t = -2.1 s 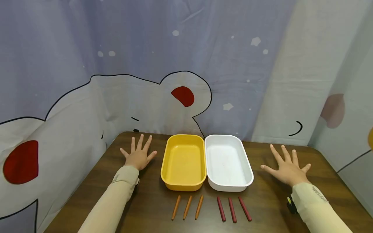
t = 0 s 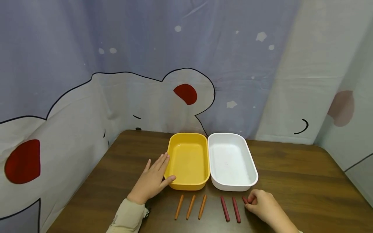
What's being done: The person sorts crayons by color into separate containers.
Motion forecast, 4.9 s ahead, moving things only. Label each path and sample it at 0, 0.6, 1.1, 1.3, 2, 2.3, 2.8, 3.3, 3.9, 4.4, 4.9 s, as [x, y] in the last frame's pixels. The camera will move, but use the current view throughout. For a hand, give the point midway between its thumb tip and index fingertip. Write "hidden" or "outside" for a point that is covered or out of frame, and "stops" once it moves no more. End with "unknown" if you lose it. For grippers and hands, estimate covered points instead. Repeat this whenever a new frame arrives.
dark red crayon: [248, 205] [248, 203] [245, 201] [245, 201] [234, 172] [227, 164] [218, 164] [217, 168] stops
right hand: [244, 203] [245, 201] [240, 199] [237, 195] [229, 167] [222, 159] [214, 160] [215, 159] [219, 159] [223, 168] [227, 184]

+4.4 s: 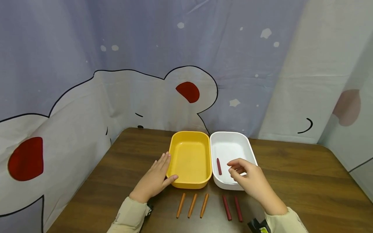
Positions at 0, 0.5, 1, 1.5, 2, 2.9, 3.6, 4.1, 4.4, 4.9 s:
dark red crayon: [238, 209] [238, 209] [238, 209] [238, 209] [239, 206] [235, 203] [237, 186] [234, 170] [231, 165] [229, 166]
right hand: [225, 167] [229, 183] [232, 196] [235, 203] [235, 204] [230, 200] [231, 181] [229, 165] [227, 161] [226, 162]

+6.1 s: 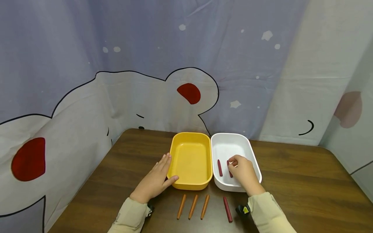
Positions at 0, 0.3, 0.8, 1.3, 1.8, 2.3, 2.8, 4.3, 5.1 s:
dark red crayon: [228, 210] [228, 210] [228, 210] [228, 210] [228, 210] [227, 207] [227, 206] [228, 192] [235, 172]
right hand: [227, 163] [227, 164] [227, 175] [225, 191] [224, 203] [223, 205] [224, 205] [223, 187] [229, 168]

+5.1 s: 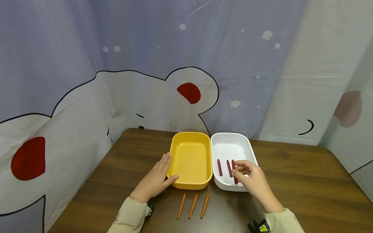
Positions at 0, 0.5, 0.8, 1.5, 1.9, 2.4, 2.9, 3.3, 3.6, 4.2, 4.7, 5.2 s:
right hand: [229, 167] [232, 161] [233, 162] [236, 165] [235, 163] [231, 164] [217, 179] [208, 189] [205, 196] stops

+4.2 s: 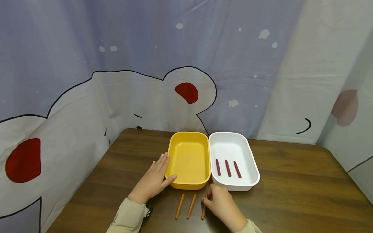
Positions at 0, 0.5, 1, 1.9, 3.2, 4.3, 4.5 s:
orange crayon: [204, 208] [206, 208] [206, 200] [205, 202] [190, 170] [177, 167] [177, 167]
right hand: [204, 198] [205, 199] [204, 198] [199, 192] [187, 161] [183, 156] [185, 158]

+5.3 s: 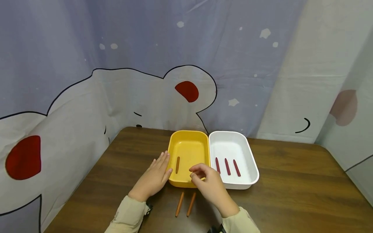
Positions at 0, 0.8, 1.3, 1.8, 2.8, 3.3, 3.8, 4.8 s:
orange crayon: [191, 205] [191, 205] [191, 205] [196, 206] [192, 200] [193, 197] [193, 189] [188, 163]
right hand: [188, 172] [191, 198] [190, 201] [194, 203] [188, 200] [188, 191] [188, 180] [185, 156]

